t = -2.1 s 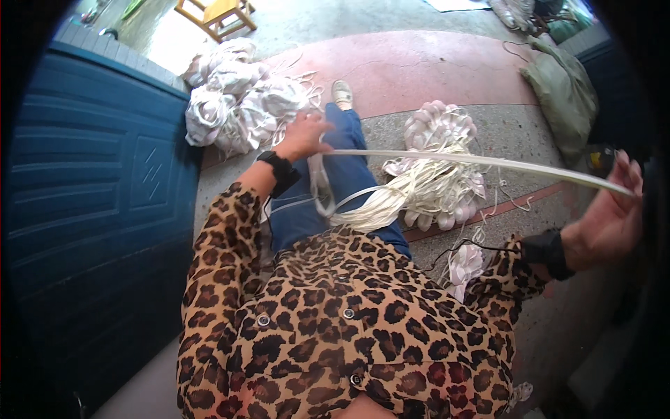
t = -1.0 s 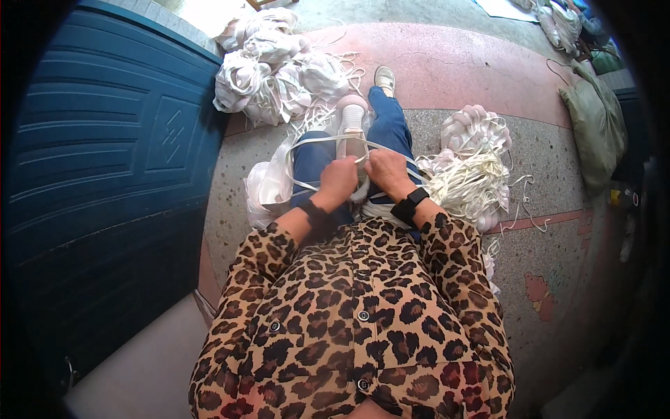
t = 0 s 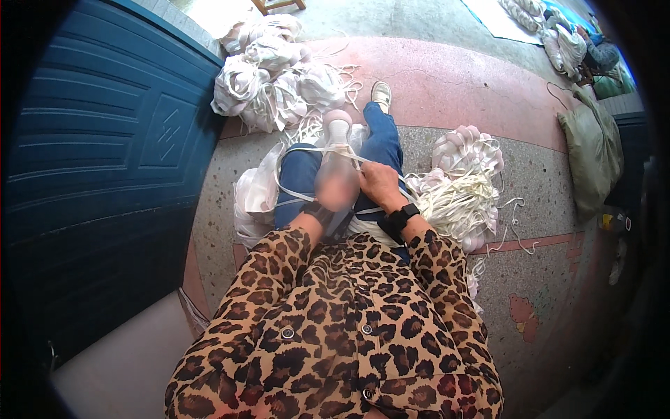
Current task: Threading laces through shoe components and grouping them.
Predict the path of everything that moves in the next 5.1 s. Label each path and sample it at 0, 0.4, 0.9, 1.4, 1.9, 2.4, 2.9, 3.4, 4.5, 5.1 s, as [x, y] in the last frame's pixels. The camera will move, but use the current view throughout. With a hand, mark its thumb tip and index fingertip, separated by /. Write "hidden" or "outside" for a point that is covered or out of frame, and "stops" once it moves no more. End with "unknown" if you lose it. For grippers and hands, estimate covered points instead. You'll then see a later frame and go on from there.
pink and white shoe upper: [338, 150] [341, 150] [344, 152] [351, 160] [355, 160] [356, 154] [357, 152] [355, 139] stops
flat white shoelace: [333, 150] [333, 149] [339, 148] [347, 147] [351, 150] [353, 148] [350, 148] [365, 150] [341, 148] [338, 147]
left hand: [340, 173]/[344, 172] [350, 182]/[343, 182] [355, 183]/[353, 189] [336, 169]/[336, 172] [343, 185]/[336, 186] [355, 158]/[354, 160] [363, 164]/[363, 168] [359, 155]/[355, 157] stops
right hand: [359, 173]/[366, 176] [361, 172]/[370, 174] [365, 173]/[368, 173] [371, 162]/[370, 162] [375, 159]/[373, 158] [376, 158]/[374, 158] [370, 157]/[371, 156] [368, 165]/[373, 163] [371, 156]/[373, 152] [373, 160]/[373, 152]

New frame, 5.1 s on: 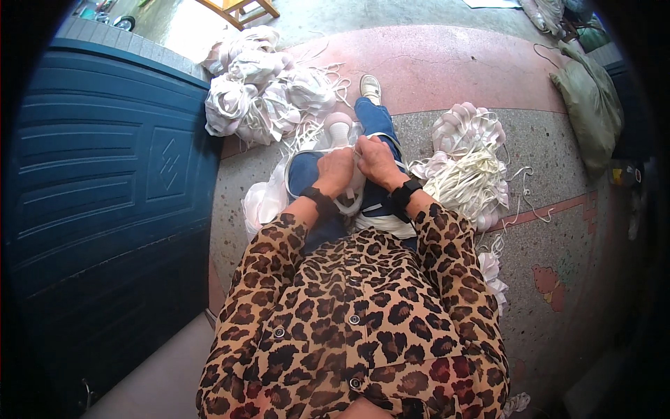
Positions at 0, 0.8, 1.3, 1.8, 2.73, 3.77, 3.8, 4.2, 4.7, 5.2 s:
pink and white shoe upper: [341, 141] [341, 169] [343, 169] [342, 164] [343, 165] [344, 164] [344, 164] [340, 150] [349, 162] [344, 165]
flat white shoelace: [327, 152] [357, 153] [437, 175] [337, 154] [340, 154] [346, 156] [346, 156] [338, 150] [357, 159] [421, 160]
left hand: [351, 158]/[346, 159] [355, 126]/[350, 134] [358, 136]/[350, 137] [327, 160]/[329, 167] [327, 160]/[326, 163] [335, 158]/[333, 158] [336, 158]/[334, 159] [332, 161]/[330, 161] [325, 150]/[327, 141] [329, 151]/[328, 148]
right hand: [362, 158]/[361, 150] [359, 188]/[362, 188] [608, 222]/[608, 206] [351, 161]/[355, 158] [377, 159]/[379, 174] [347, 174]/[339, 166] [347, 174]/[339, 166] [345, 165]/[349, 163] [412, 165]/[412, 176] [642, 194]/[637, 207]

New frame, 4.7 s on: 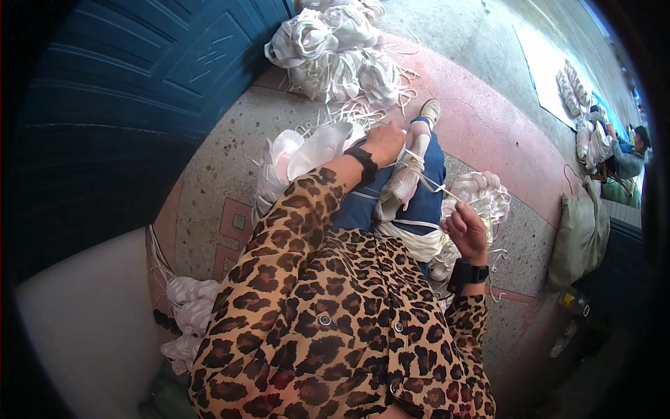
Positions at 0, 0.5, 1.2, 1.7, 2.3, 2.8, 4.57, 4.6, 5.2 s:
flat white shoelace: [421, 172] [497, 213] [521, 233] [454, 174] [409, 161] [413, 159] [405, 158] [406, 158] [419, 159]
left hand: [393, 144]/[397, 137] [401, 148]/[400, 145] [415, 140]/[413, 128] [362, 49]/[360, 58] [393, 194]/[394, 184] [391, 168]/[385, 175] [385, 168]/[381, 165] [385, 167]/[382, 165] [433, 140]/[434, 136]
right hand: [466, 207]/[461, 215] [612, 315]/[605, 321] [610, 329]/[599, 337] [593, 252]/[590, 251] [409, 193]/[406, 192] [420, 177]/[419, 181] [414, 180]/[418, 178] [414, 179]/[417, 177] [408, 179]/[409, 178]

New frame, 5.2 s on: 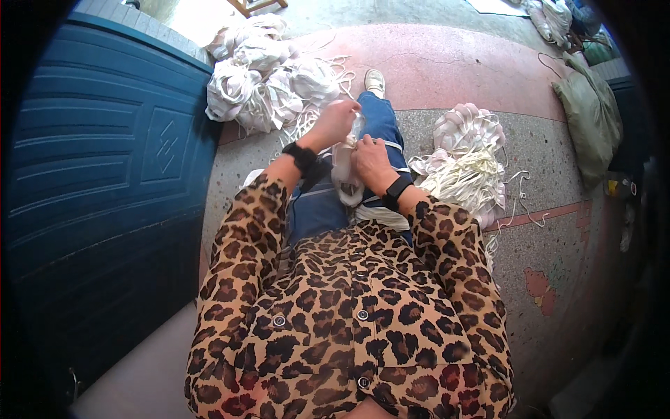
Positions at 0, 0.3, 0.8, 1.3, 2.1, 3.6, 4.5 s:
pink and white shoe upper: [347, 162] [347, 156] [350, 156] [345, 150] [347, 151] stops
flat white shoelace: [356, 139] [371, 145] [435, 146] [353, 153] [350, 146] [310, 142] [352, 147]
left hand: [356, 117]/[357, 112] [359, 133]/[362, 128] [357, 137]/[361, 131] [323, 156]/[323, 155] [312, 154]/[312, 148] [162, 89]/[163, 93] [342, 157]/[337, 159]
right hand: [357, 162]/[359, 160] [394, 138]/[391, 137] [591, 149]/[575, 139] [350, 178]/[348, 179] [395, 130]/[397, 136] [384, 145]/[384, 139] [356, 174]/[358, 176]

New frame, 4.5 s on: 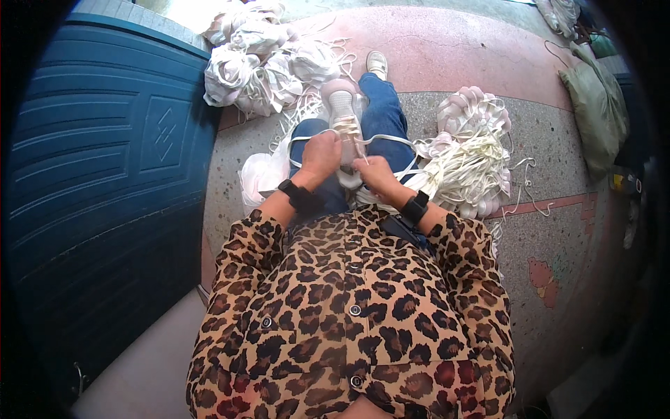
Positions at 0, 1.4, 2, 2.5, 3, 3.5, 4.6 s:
left hand: [340, 141]/[336, 143] [346, 144]/[340, 145] [351, 144]/[343, 132] [350, 142]/[347, 135] [362, 159]/[358, 151] [345, 184]/[342, 182] [332, 142]/[335, 126]
right hand: [355, 159]/[357, 161] [350, 174]/[356, 178] [349, 177]/[360, 179] [355, 147]/[358, 143] [363, 149]/[367, 163] [365, 144]/[367, 147] [356, 138]/[359, 132]

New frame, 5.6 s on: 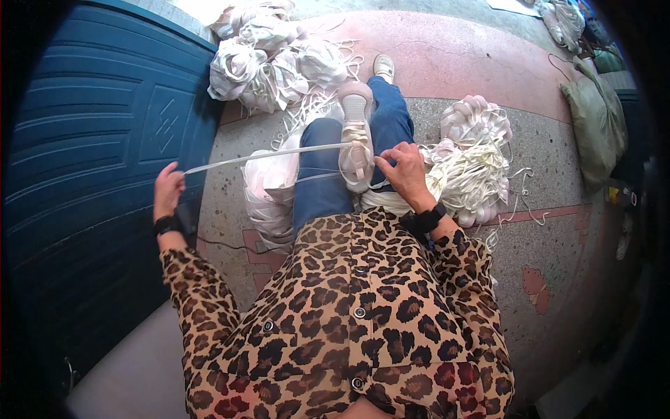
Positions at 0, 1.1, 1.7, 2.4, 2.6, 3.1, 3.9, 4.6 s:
flat white shoelace: [314, 149] [359, 140] [356, 139] [355, 136] [352, 138] [360, 132] [353, 134] [358, 130]
left hand: [178, 172]/[175, 162] [344, 146]/[336, 146] [345, 146]/[353, 162] [323, 147]/[325, 145] [325, 152]/[322, 150] [357, 143]/[354, 145] [338, 143]/[332, 160] [355, 145]/[354, 141]
right hand: [379, 162]/[385, 161] [396, 153]/[394, 144] [365, 155]/[375, 156] [364, 152]/[375, 153] [368, 153]/[380, 155] [367, 150]/[375, 145] [374, 153]/[375, 142] [370, 145]/[372, 141]

